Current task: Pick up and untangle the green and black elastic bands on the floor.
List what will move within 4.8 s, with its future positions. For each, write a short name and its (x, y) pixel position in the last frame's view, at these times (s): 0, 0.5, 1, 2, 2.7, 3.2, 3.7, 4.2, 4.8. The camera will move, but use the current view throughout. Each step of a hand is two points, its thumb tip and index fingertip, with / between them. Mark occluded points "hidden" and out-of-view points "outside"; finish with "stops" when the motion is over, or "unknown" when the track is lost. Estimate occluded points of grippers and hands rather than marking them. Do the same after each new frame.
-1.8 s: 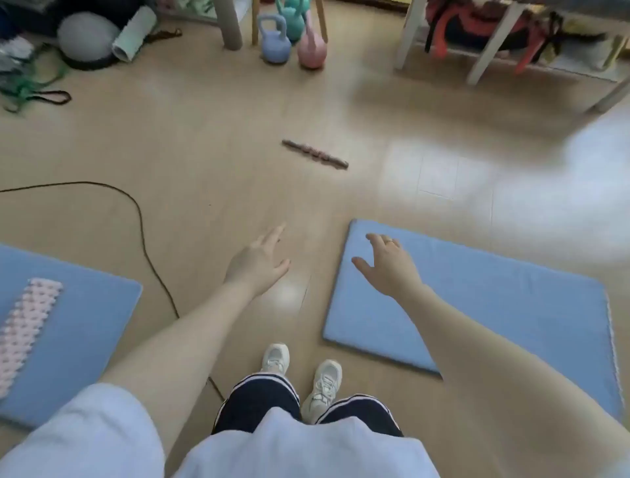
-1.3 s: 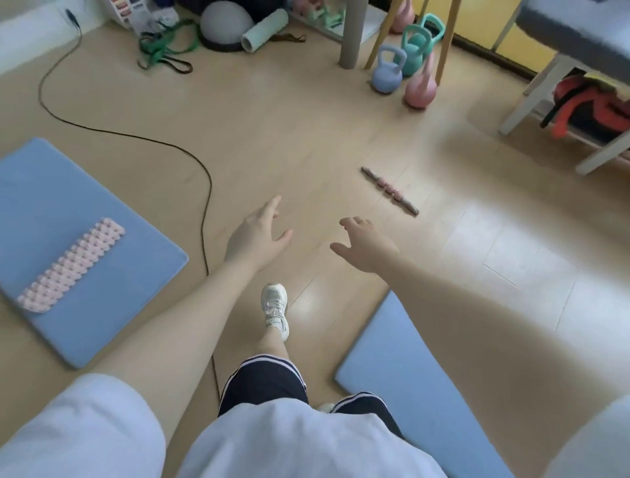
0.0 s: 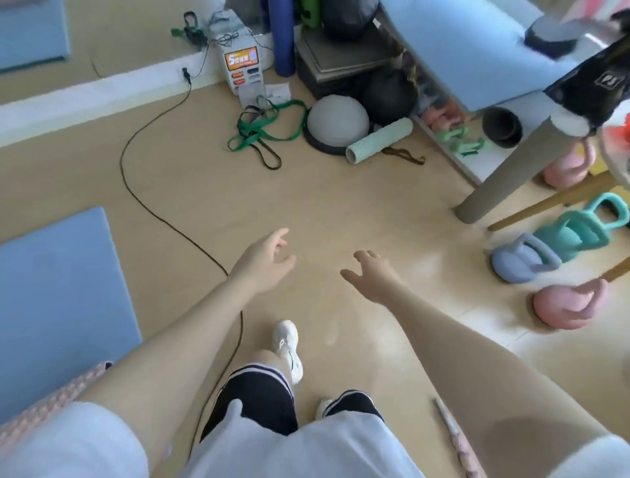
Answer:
black elastic band: (262, 148) (262, 148) (262, 148) (262, 148) (257, 137) (259, 137) (263, 121) (264, 121) (274, 108)
left hand: (292, 255)/(286, 228) (233, 101)/(227, 92) (242, 30)/(240, 27) outside (247, 88)/(253, 90) (254, 94)/(261, 96) (258, 86)/(263, 83) (262, 91)/(263, 89) (272, 79)/(272, 79)
right hand: (343, 270)/(357, 253) (279, 109)/(292, 105) (268, 32)/(278, 37) (212, 17)/(222, 30) (245, 102)/(245, 105) (256, 97)/(257, 98) (261, 80)/(260, 78) (269, 87)/(272, 89) (259, 91)/(259, 90)

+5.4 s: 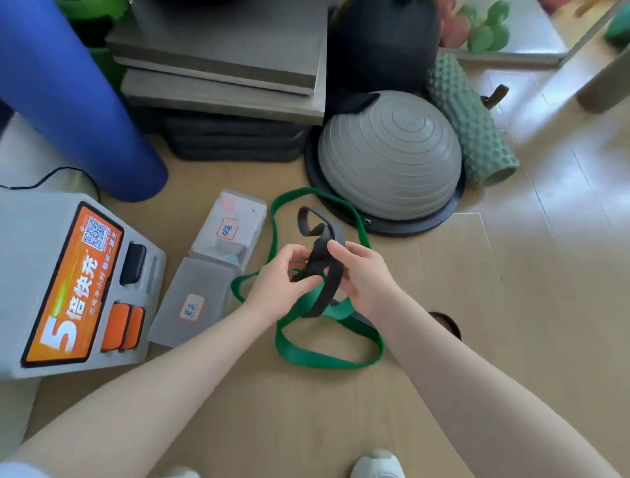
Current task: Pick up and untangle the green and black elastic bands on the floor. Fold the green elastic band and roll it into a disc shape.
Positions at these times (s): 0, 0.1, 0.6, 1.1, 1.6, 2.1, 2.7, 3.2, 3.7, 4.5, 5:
green elastic band: (330, 310) (330, 310) (330, 310) (321, 312) (304, 290) (343, 414) hidden hidden hidden hidden hidden
black elastic band: (323, 261) (322, 263) (299, 270) (311, 384) stops
left hand: (323, 274)/(314, 253) (318, 274)/(310, 255) (291, 266)/(271, 245) (290, 347)/(300, 324) (284, 313)/(285, 290) (310, 314)/(314, 299) unknown
right hand: (327, 244)/(320, 246) (327, 245)/(318, 246) (359, 296)/(373, 281) (334, 304)/(327, 293) (309, 270)/(304, 247) (333, 276)/(327, 243) unknown

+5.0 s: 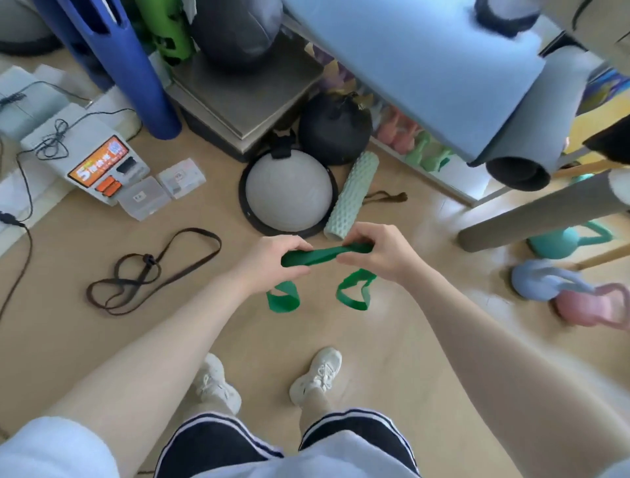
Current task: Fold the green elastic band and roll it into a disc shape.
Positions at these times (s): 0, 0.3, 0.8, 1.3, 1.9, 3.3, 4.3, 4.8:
green elastic band: (320, 257) (300, 265) (281, 276) (272, 288) (264, 284) (283, 281) (321, 284) (334, 289)
left hand: (308, 268)/(313, 248) (279, 269)/(280, 256) (244, 285)/(243, 271) (217, 302)/(216, 296) (212, 304)/(206, 304) (315, 278)/(318, 276) (371, 289)/(364, 289) (372, 306)/(371, 306)
right hand: (338, 258)/(346, 253) (302, 270)/(301, 258) (257, 282)/(255, 272) (246, 291)/(245, 288) (245, 284)/(243, 279) (353, 274)/(349, 270) (390, 290)/(382, 286) (386, 312)/(383, 311)

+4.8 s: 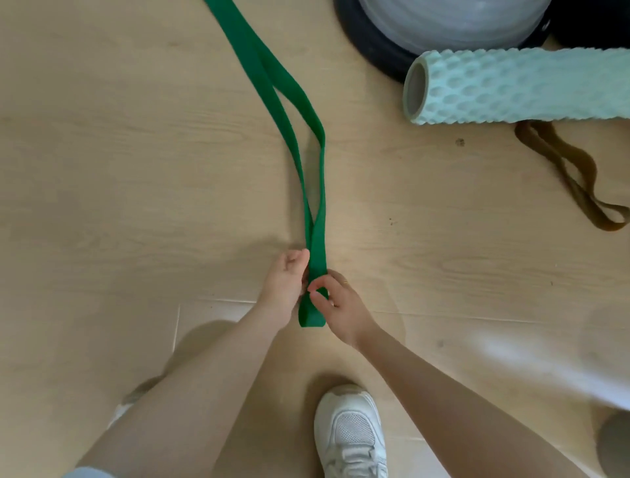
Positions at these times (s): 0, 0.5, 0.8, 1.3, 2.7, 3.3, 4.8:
green elastic band: (290, 123) (277, 166) (279, 177) (281, 188) (273, 211) (273, 213) (270, 208)
left hand: (308, 254)/(309, 256) (316, 287)/(310, 274) (322, 308)/(330, 302) (318, 324)/(315, 325) (296, 336)/(302, 322) (290, 338)/(288, 335) (298, 320)/(274, 279)
right hand: (313, 294)/(311, 290) (334, 295)/(341, 295) (333, 298)/(347, 302) (329, 317)/(335, 310) (312, 324)/(307, 308) (313, 357)/(308, 340) (301, 325)/(294, 265)

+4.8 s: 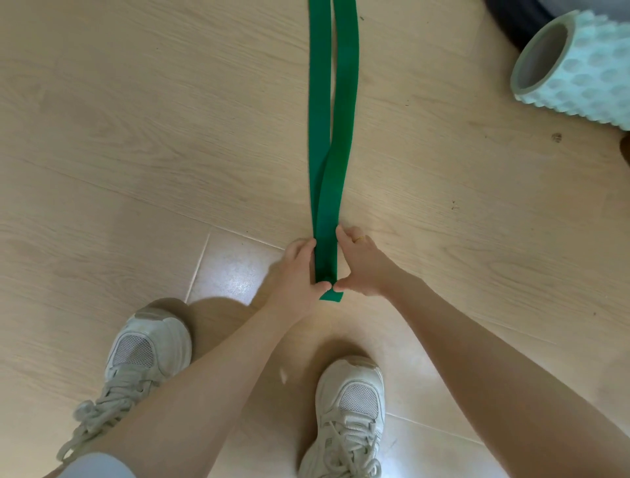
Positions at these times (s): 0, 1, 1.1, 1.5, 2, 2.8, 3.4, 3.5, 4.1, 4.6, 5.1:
green elastic band: (331, 153) (324, 126) (320, 130) (322, 150) (325, 170) (323, 179) (324, 162) (324, 158) (324, 151) (324, 135) (324, 133)
left hand: (329, 280)/(314, 231) (324, 273)/(312, 217) (324, 272)/(317, 222) (324, 276)/(325, 252) (315, 308)/(320, 300) (315, 292)/(318, 291) (315, 286)/(315, 276) (316, 285)/(315, 280) (312, 261)/(311, 267) (320, 258)/(316, 249) (323, 244)/(319, 249)
right hand: (331, 285)/(337, 222) (333, 170)/(333, 160) (327, 174)/(324, 165) (333, 288)/(330, 282) (333, 308)/(326, 304) (337, 300)/(330, 291) (335, 284)/(334, 284) (335, 284)/(335, 275) (334, 269)/(327, 253) (333, 258)/(333, 259) (336, 262)/(333, 246)

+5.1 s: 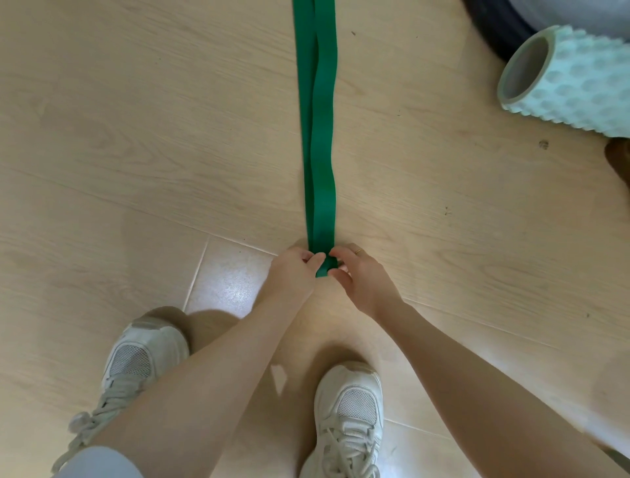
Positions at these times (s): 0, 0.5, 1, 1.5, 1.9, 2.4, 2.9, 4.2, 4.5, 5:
green elastic band: (319, 143) (319, 140) (318, 135) (316, 133) (316, 127) (316, 123) (316, 97) outside outside outside
left hand: (320, 251)/(316, 256) (314, 241)/(315, 229) (312, 234)/(311, 225) (312, 243)/(314, 228) (308, 236)/(312, 223) (312, 219)/(319, 215) (309, 187)/(311, 191) outside outside outside
right hand: (333, 269)/(330, 253) (331, 238)/(336, 237) (329, 250)/(330, 225) (326, 247)/(325, 222) (323, 236)/(323, 215) (325, 218)/(331, 203) (318, 184)/(315, 191) outside outside outside

